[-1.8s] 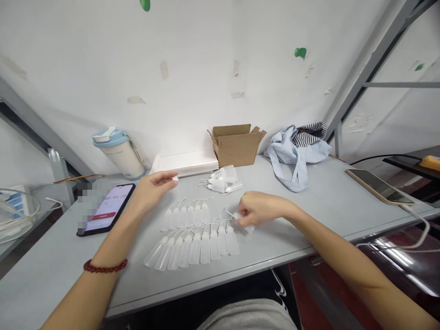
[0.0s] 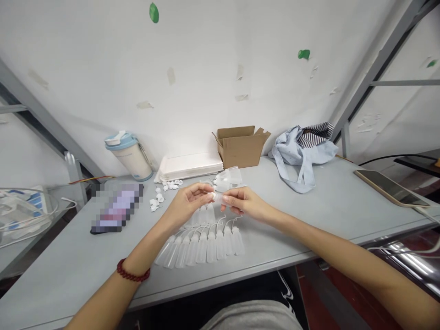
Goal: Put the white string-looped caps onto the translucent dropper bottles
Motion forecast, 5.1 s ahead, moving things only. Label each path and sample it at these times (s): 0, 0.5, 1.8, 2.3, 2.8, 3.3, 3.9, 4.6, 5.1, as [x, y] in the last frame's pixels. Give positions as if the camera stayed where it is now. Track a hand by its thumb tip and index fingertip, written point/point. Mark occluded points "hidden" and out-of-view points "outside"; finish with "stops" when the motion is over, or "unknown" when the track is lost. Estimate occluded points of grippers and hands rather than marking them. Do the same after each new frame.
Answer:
translucent dropper bottle: [221, 198] [220, 199] [225, 197] [226, 198] [220, 188] [212, 197] [240, 189] stops
white string-looped cap: [212, 195] [212, 196] [216, 200] [216, 200] [215, 189] [207, 202] [231, 191] stops
left hand: [216, 196]/[213, 196] [216, 193]/[214, 208] [217, 201]/[215, 210] [218, 201]/[215, 213] [214, 184]/[209, 201] [202, 193]/[199, 204] [157, 183]/[163, 183] [163, 190]/[166, 187] [165, 188]/[165, 188]
right hand: [222, 198]/[221, 207] [223, 199]/[219, 205] [225, 188]/[231, 202] [223, 187]/[234, 199] [217, 184]/[223, 193] [204, 187]/[216, 196] [235, 175]/[232, 175] [237, 179]/[230, 177] [240, 227]/[253, 233]

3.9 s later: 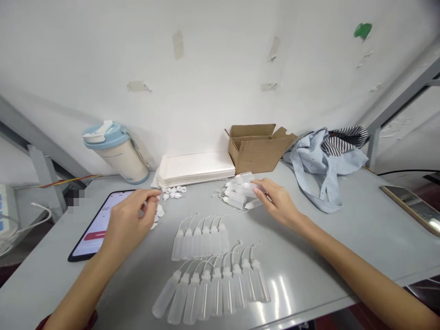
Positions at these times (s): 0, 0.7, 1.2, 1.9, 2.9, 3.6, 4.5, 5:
translucent dropper bottle: [261, 281] [261, 281] [263, 272] [266, 259] [233, 217] [234, 228] [243, 228] [242, 225]
white string-looped cap: hidden [161, 202] [162, 200] [176, 200] [223, 215] [228, 230] [233, 228] [231, 226]
left hand: [158, 200]/[165, 198] [164, 201]/[167, 195] [166, 199]/[165, 196] [178, 202]/[176, 197] [226, 215]/[221, 207] [234, 227]/[222, 225] [232, 227]/[232, 234] [230, 226]/[232, 231]
right hand: [256, 191]/[250, 188] [261, 198]/[252, 195] [265, 266]/[285, 279] [265, 262]/[286, 262] [230, 216]/[240, 232] [233, 223]/[247, 234] [235, 218]/[247, 231] [239, 210]/[232, 223]

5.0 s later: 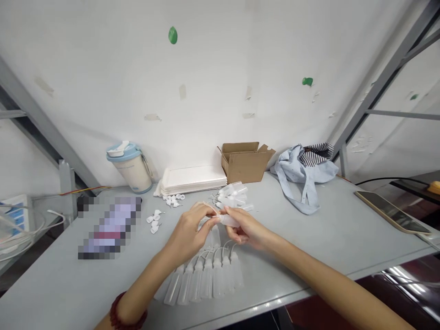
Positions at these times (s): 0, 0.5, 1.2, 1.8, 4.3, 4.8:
left hand: [217, 217]/[219, 222] [217, 212]/[213, 229] [217, 208]/[214, 226] [217, 216]/[215, 230] [166, 197]/[168, 201] [176, 208]/[180, 206]
right hand: [225, 205]/[220, 218] [222, 214]/[223, 223] [224, 214]/[221, 218] [222, 215]/[225, 226] [233, 225]/[243, 233] [241, 269]/[259, 280]

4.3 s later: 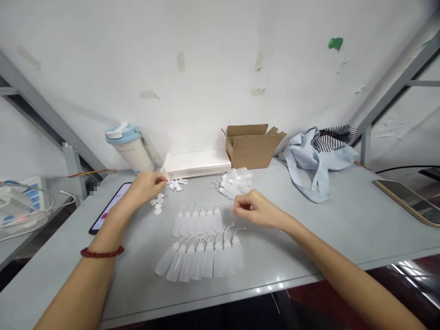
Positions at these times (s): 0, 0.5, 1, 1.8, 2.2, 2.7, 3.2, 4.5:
translucent dropper bottle: [238, 254] [238, 248] [243, 245] [226, 200] [225, 201] [228, 202] [228, 205] [230, 202]
white string-looped cap: hidden [181, 187] [177, 188] [214, 202] [219, 201] [219, 204] [220, 205] [223, 203]
left hand: [168, 181]/[170, 184] [179, 192]/[183, 190] [177, 191]/[177, 193] [224, 206]/[211, 202] [222, 203]/[215, 200] [226, 203]/[222, 208] [226, 205]/[221, 205] [221, 192]/[220, 212]
right hand: [236, 210]/[246, 217] [242, 251]/[261, 263] [241, 248]/[261, 255] [227, 204]/[234, 207] [225, 203]/[231, 205] [237, 199]/[232, 202] [227, 205]/[226, 202] [231, 201]/[227, 203]

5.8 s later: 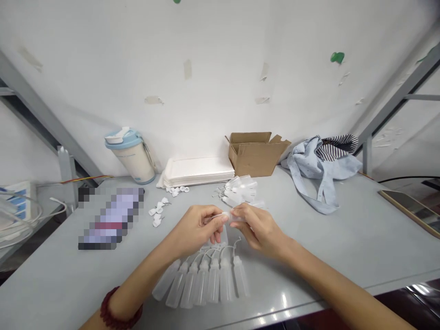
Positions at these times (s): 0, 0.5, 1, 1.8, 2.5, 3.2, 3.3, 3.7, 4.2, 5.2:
translucent dropper bottle: [234, 217] [239, 222] [280, 174] [202, 186] stops
translucent dropper bottle: [241, 277] [241, 277] [241, 277] [241, 277] [243, 272] [236, 223] [234, 220] [235, 222] [239, 222] [241, 221]
white string-looped cap: [225, 217] [230, 222] [271, 167] [210, 185] stops
white string-looped cap: hidden hidden hidden hidden hidden [200, 196] [211, 205] [220, 218] [224, 217] [227, 219]
left hand: [229, 216]/[224, 234] [229, 224]/[228, 235] [165, 179]/[167, 174] [182, 193]/[193, 191] [184, 194]/[182, 194] [202, 196]/[199, 198] [215, 206]/[212, 209] [224, 221]/[224, 218] [229, 222]/[228, 223] [232, 222]/[231, 228]
right hand: [234, 225]/[233, 222] [233, 211]/[241, 221] [272, 177]/[276, 168] [247, 259]/[263, 270] [246, 278]/[268, 283] [236, 229]/[243, 239] [231, 226]/[235, 233] [231, 223]/[227, 232] [236, 213]/[234, 235] [234, 205]/[245, 223]

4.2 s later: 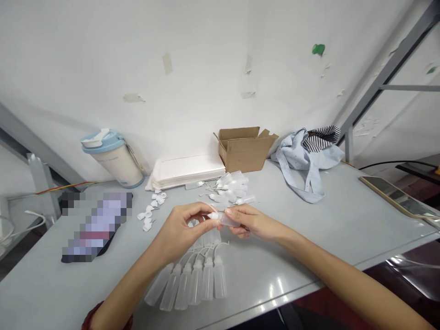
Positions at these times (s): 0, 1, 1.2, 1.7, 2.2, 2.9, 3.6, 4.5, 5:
translucent dropper bottle: [229, 219] [231, 218] [230, 218] [231, 218] [230, 218] [231, 218] [224, 212] [226, 213] [217, 204]
white string-looped cap: [214, 215] [217, 217] [219, 217] [220, 217] [219, 218] [220, 220] [214, 213] [215, 215] [202, 206]
left hand: [219, 220]/[219, 221] [222, 220]/[222, 225] [220, 216]/[216, 237] [221, 216]/[220, 230] [222, 216]/[216, 237] [220, 223]/[224, 226] [217, 218]/[212, 234] [215, 213]/[209, 235] [204, 208]/[200, 212]
right hand: [226, 210]/[225, 232] [224, 203]/[236, 219] [223, 202]/[232, 223] [223, 202]/[233, 218] [223, 200]/[231, 214] [224, 202]/[234, 219] [226, 205]/[232, 219] [227, 211]/[221, 212] [223, 202]/[227, 213]

